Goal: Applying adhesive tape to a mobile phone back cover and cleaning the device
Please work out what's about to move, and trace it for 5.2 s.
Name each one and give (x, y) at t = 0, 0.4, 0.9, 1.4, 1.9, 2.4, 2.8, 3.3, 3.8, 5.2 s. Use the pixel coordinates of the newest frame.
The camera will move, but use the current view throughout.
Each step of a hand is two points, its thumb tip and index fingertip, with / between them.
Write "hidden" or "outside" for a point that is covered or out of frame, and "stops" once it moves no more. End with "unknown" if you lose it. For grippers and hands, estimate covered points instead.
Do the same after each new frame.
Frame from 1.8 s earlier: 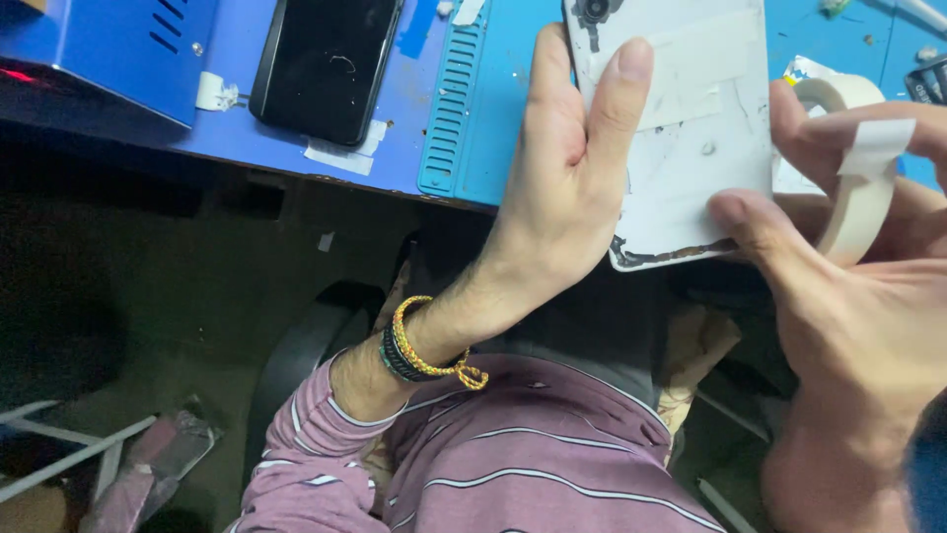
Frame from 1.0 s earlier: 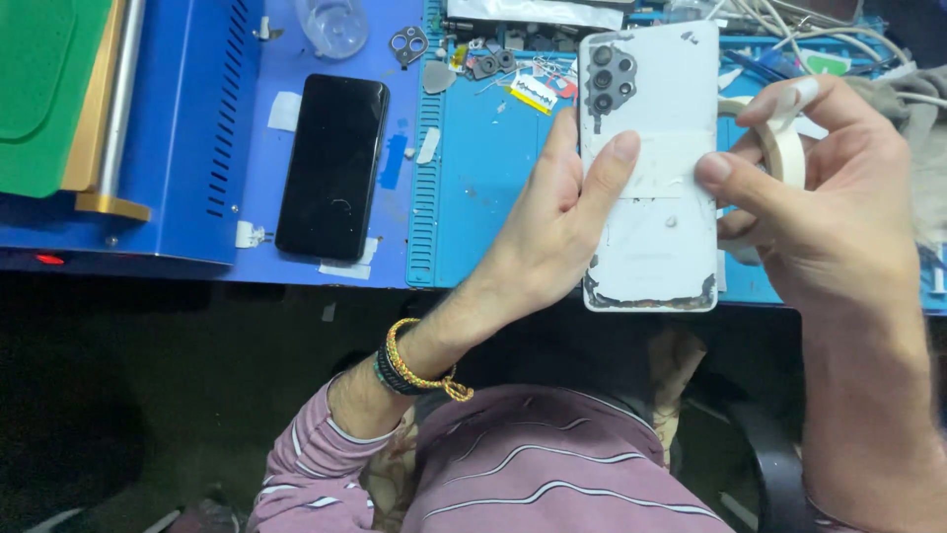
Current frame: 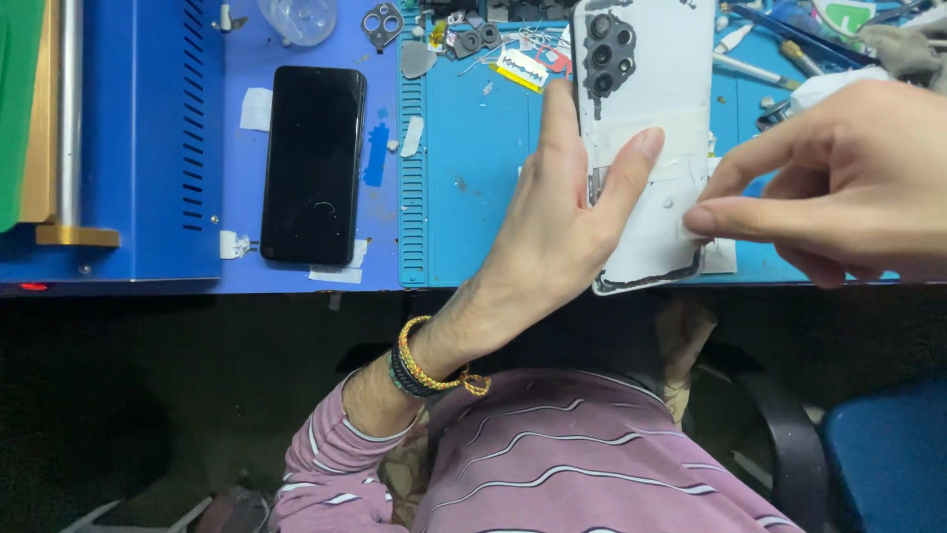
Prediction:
white-backed smartphone: (647, 136) (648, 140) (642, 142) (636, 139) (628, 132) (627, 138) (623, 156) (697, 133) (668, 92) (610, 123)
roll of masking tape: hidden hidden hidden hidden (868, 55) hidden hidden hidden (802, 133) (847, 123)
left hand: (648, 138)/(609, 106) (655, 138)/(609, 109) (646, 138)/(606, 104) (640, 135)/(598, 109) (629, 124)/(587, 82) (621, 129)/(583, 70) (600, 151)/(591, 69) (661, 162)/(644, 60) (679, 191)/(709, 45) (665, 215)/(694, 108)
right hand: (695, 214)/(708, 257) (661, 194)/(713, 207) (678, 209)/(717, 241) (660, 190)/(711, 209) (644, 201)/(775, 172) (699, 184)/(746, 210) (735, 221)/(723, 251) (735, 261)/(742, 288) (710, 224)/(704, 218) (724, 149)/(733, 166)

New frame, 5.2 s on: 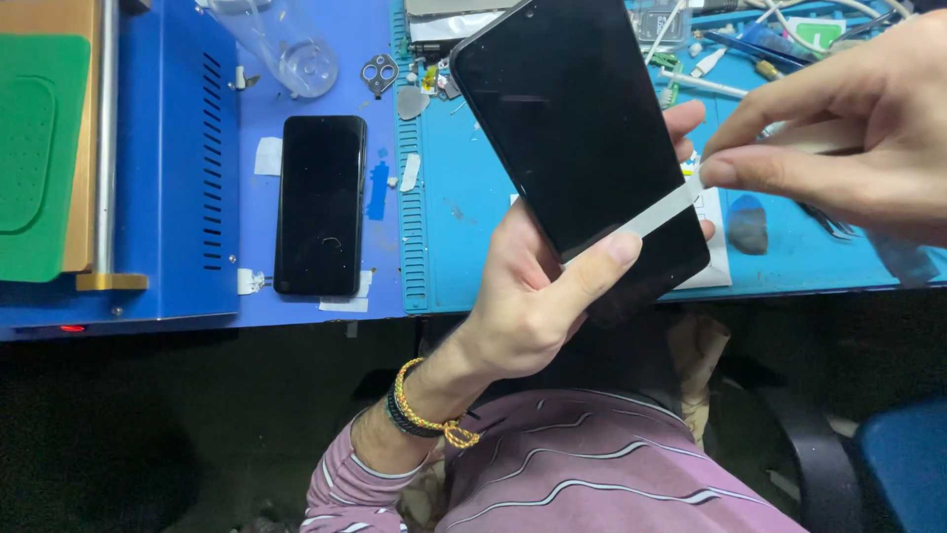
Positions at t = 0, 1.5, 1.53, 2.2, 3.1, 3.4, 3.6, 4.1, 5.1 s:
white-backed smartphone: (584, 155) (574, 154) (573, 157) (566, 190) (525, 180) (510, 165) (514, 153) (574, 169) (593, 228)
roll of masking tape: (814, 141) (804, 209) (806, 212) (789, 156) (731, 218) (716, 144) (855, 93) (736, 162) (721, 188)
left hand: (638, 238)/(663, 137) (651, 253)/(577, 79) (652, 261)/(577, 81) (620, 301)/(601, 115) (640, 228)/(613, 216) (629, 223)/(599, 207) (583, 165)/(577, 164) (632, 199)/(573, 127) (634, 205)/(640, 182)
right hand: (701, 171)/(713, 185) (687, 220)/(678, 233) (690, 223)/(681, 235) (687, 197)/(701, 197) (659, 217)/(659, 222) (718, 121)/(710, 93) (705, 143)/(722, 110) (660, 220)/(709, 102) (650, 281)/(627, 184)

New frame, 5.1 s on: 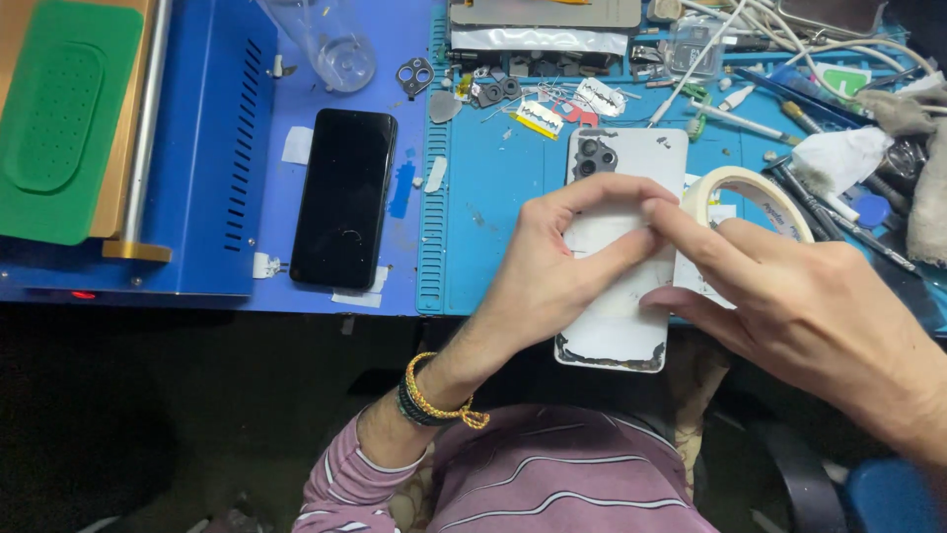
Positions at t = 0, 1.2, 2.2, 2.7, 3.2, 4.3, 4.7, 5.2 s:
white-backed smartphone: (620, 249) (650, 267) (646, 279) (672, 302) (694, 247) (657, 287) (657, 272) (619, 302)
roll of masking tape: (747, 222) (794, 195) (825, 173) (845, 158) hidden hidden (818, 168) (795, 202)
left hand: (663, 230)/(671, 208) (687, 247)/(641, 179) (667, 199)/(625, 209) (663, 201)/(638, 175) (749, 243)/(755, 135) (656, 228)/(712, 167) (666, 181)/(683, 151) (635, 211)/(629, 181)
right hand: (666, 306)/(655, 209) (714, 196)/(719, 236) (734, 213)/(735, 229) (780, 226)/(759, 256) (765, 229)/(733, 256) (734, 176)/(742, 208) (721, 174)/(724, 188) (689, 219)/(679, 257)

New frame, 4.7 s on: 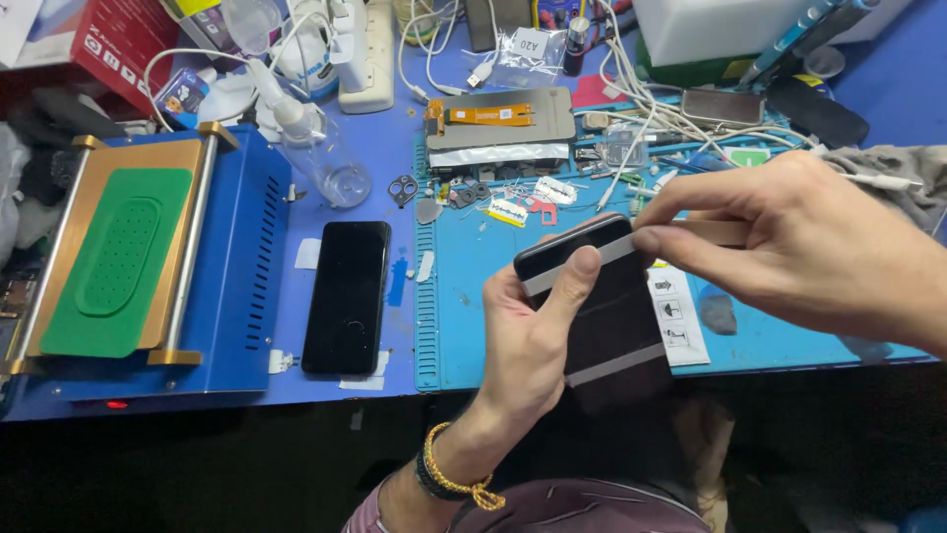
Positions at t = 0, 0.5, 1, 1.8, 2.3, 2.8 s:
white-backed smartphone: (604, 326) (575, 353) (612, 280) (590, 311) (589, 333) (575, 324)
roll of masking tape: (713, 232) (699, 260) hidden hidden (710, 221) (669, 258)
left hand: (594, 255)/(607, 231) (571, 280)/(570, 257) (628, 271)/(606, 186) (597, 311)/(602, 217) (562, 324)/(621, 234) (609, 280)/(580, 283)
right hand: (644, 244)/(651, 254) (623, 281)/(625, 313) (630, 236)/(651, 252) (669, 267)/(652, 295) (627, 238)/(652, 248) (626, 252)/(629, 258)

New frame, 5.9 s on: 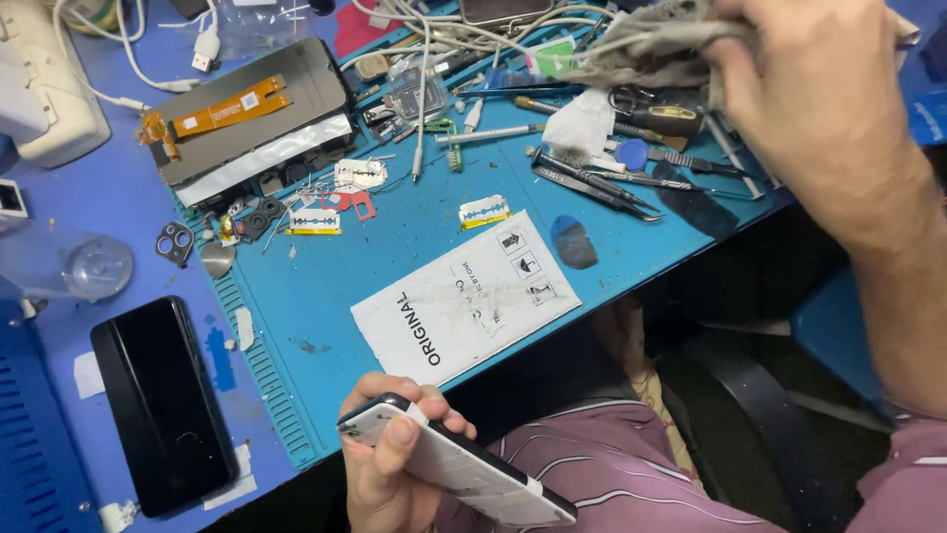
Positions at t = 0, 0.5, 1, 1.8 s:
white-backed smartphone: (456, 466) (450, 460) (473, 460) (419, 479)
gray-beige cleaning rag: (666, 52) hidden hidden (487, 391)
left hand: (408, 420)/(411, 399) (400, 421)/(402, 402) (425, 412)/(434, 367) (438, 488)/(450, 474)

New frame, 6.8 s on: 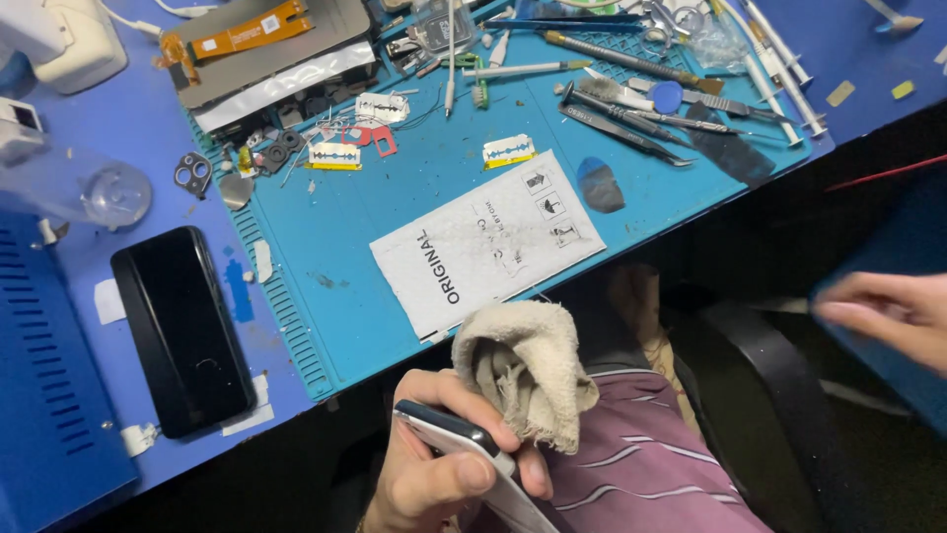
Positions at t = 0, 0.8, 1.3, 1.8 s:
white-backed smartphone: (476, 471) (437, 454) (443, 438) (436, 441)
gray-beige cleaning rag: (524, 373) (486, 374) (494, 359) (491, 362)
small dark translucent plastic piece: (599, 184) (606, 33) outside outside
clear crumpled plastic wrapper: (721, 44) (721, 44) (721, 44) outside
left hand: (486, 469)/(510, 446) (448, 460)/(460, 437) (459, 444)/(474, 419) (455, 446)/(469, 425)
right hand: (824, 316)/(817, 318) (595, 52)/(599, 12) (710, 44)/outside outside

